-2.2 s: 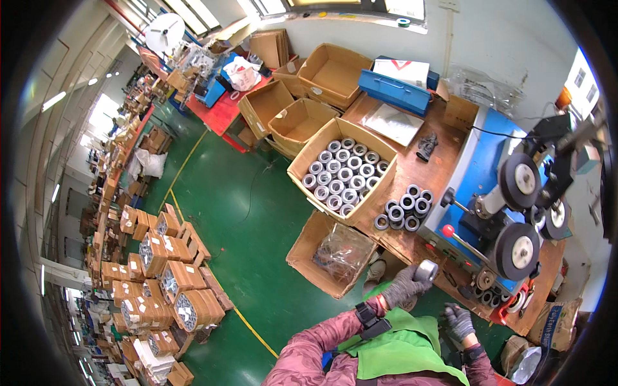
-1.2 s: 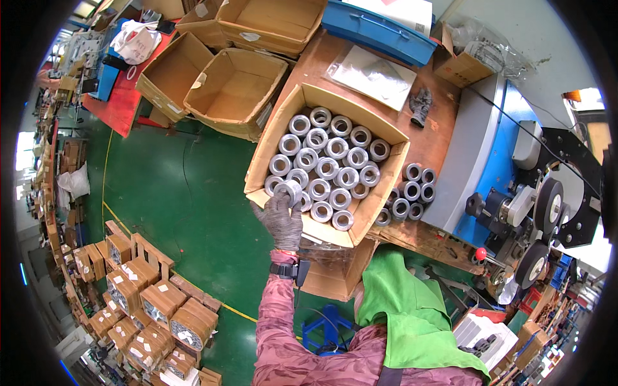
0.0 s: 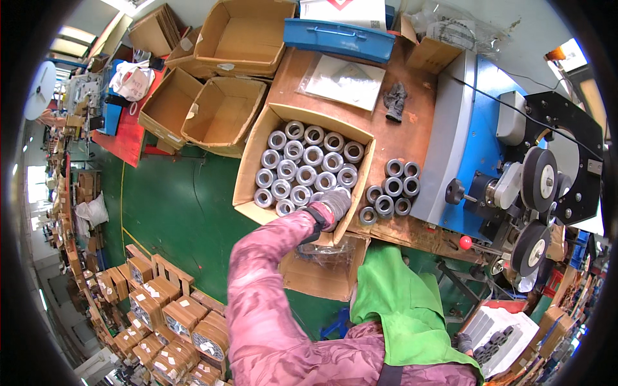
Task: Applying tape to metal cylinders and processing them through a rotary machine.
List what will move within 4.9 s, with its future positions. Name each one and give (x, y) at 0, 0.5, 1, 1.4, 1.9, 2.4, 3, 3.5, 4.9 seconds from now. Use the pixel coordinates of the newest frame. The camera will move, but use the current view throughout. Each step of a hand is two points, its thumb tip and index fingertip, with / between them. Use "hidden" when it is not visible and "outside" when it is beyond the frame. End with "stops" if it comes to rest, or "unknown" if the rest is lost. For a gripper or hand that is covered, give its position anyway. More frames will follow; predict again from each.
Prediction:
left hand: (344, 204)/(344, 201) (339, 220)/(340, 213) (306, 228)/(303, 229) (308, 229)/(305, 230) (311, 231)/(305, 232) (310, 233)/(305, 233) (272, 210)/(268, 209) (272, 209)/(269, 205) (273, 199)/(277, 195)
right hand: (460, 335)/(457, 338) (457, 335)/(453, 338) (463, 330)/(460, 332) (469, 330)/(465, 332) (477, 325)/(473, 327) (475, 328)/(471, 329) (467, 335)/(465, 335) (456, 338)/(453, 339) (460, 331)/(457, 332)

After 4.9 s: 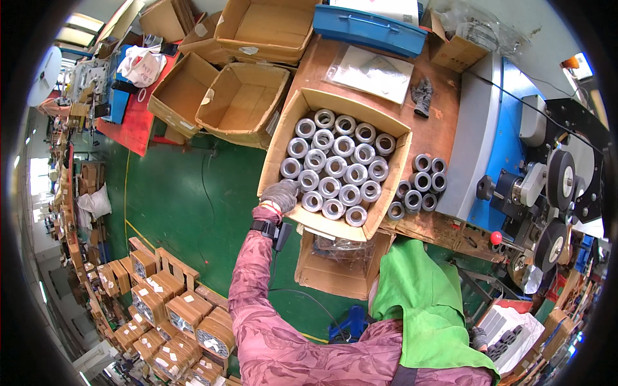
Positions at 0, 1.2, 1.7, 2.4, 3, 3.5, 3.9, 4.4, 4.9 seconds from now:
left hand: (295, 192)/(299, 187) (295, 194)/(299, 187) (311, 190)/(321, 182) (310, 193)/(322, 184) (310, 192)/(322, 183) (312, 194)/(322, 183) (314, 196)/(325, 186) (339, 185)/(348, 180) (345, 179)/(356, 176)

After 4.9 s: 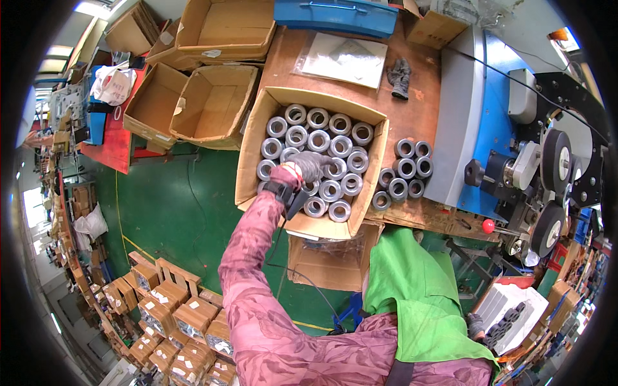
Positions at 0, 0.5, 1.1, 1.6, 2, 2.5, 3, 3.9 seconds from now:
left hand: (321, 177)/(333, 171) (344, 217)/(343, 217) (348, 238)/(347, 232) (355, 240)/(348, 223) (355, 239)/(348, 225) (356, 233)/(348, 220) (348, 230)/(343, 224) (384, 243)/(373, 227)
right hand: (468, 314)/(466, 316) (470, 304)/(467, 305) (470, 304)/(468, 305) (468, 309)/(466, 310) (468, 306)/(466, 307) (471, 301)/(467, 304) (468, 299)/(466, 302) (463, 289)/(458, 292)

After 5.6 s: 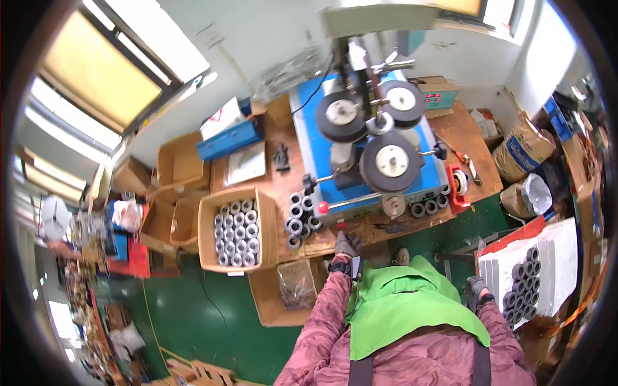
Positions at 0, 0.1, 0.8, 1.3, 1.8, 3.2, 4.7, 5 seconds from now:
left hand: (340, 232)/(346, 233) (331, 231)/(334, 227) (317, 232)/(328, 232) (333, 229)/(343, 226) (334, 224)/(343, 222) (330, 224)/(343, 220) (390, 172)/(395, 163) (382, 138)/(377, 130)
right hand: (465, 281)/(463, 285) (468, 272)/(466, 277) (459, 283)/(459, 285) (462, 297)/(463, 299) (466, 285)/(464, 288) (460, 293)/(461, 291) (383, 131)/(380, 147) (374, 119)/(376, 120)

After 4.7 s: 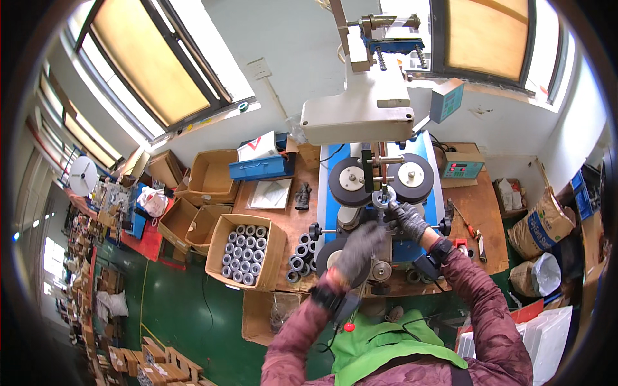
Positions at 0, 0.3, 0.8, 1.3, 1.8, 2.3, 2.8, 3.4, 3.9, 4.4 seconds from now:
tape-wrapped metal ring: (383, 197) (383, 198) (380, 204) (405, 242) (343, 304) hidden hidden hidden (276, 280) (317, 280)
dark metal ring: hidden hidden hidden hidden hidden hidden (495, 344) (397, 255) (377, 206) (380, 200)
left hand: (382, 245)/(389, 238) (388, 208)/(386, 200) (380, 201)/(386, 201) (411, 248)/(410, 241) (341, 300)/(340, 302) (316, 277)/(314, 273) (313, 288)/(313, 280) (283, 291)/(284, 289) (268, 277)/(272, 275) (373, 226)/(379, 223)
right hand: (389, 203)/(384, 217) (383, 191)/(385, 191) (389, 194)/(391, 193) (397, 229)/(399, 233) (443, 309)/(440, 315) (462, 353)/(460, 355) (488, 360)/(505, 349) (398, 264)/(406, 246) (381, 215)/(386, 194) (386, 207)/(384, 184)

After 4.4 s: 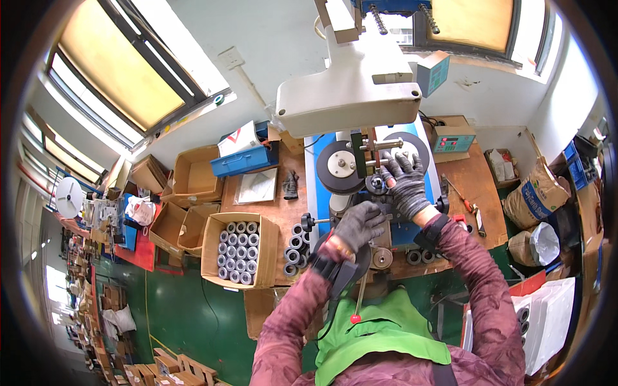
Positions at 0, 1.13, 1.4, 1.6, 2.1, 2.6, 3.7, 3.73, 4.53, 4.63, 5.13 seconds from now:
roller wheel on swing arm with red-knob lever: (344, 259) (358, 227) (375, 225) (372, 216) (381, 212) (383, 206) (377, 222) stops
left hand: (375, 211)/(380, 207) (322, 271)/(321, 270) (321, 254)/(326, 241) (322, 235)/(320, 238) (325, 235)/(323, 235) (325, 234)/(323, 233) (350, 253)/(352, 244) (361, 257)/(363, 246) (371, 194)/(368, 191) stops
right hand: (386, 189)/(382, 165) (389, 191)/(378, 175) (392, 192)/(383, 175) (408, 189)/(405, 170) (473, 221)/(474, 213) (442, 194)/(442, 181) (381, 221)/(382, 218) (382, 236)/(382, 233) (409, 246)/(408, 241) (410, 243)/(408, 240) (412, 236)/(410, 233)

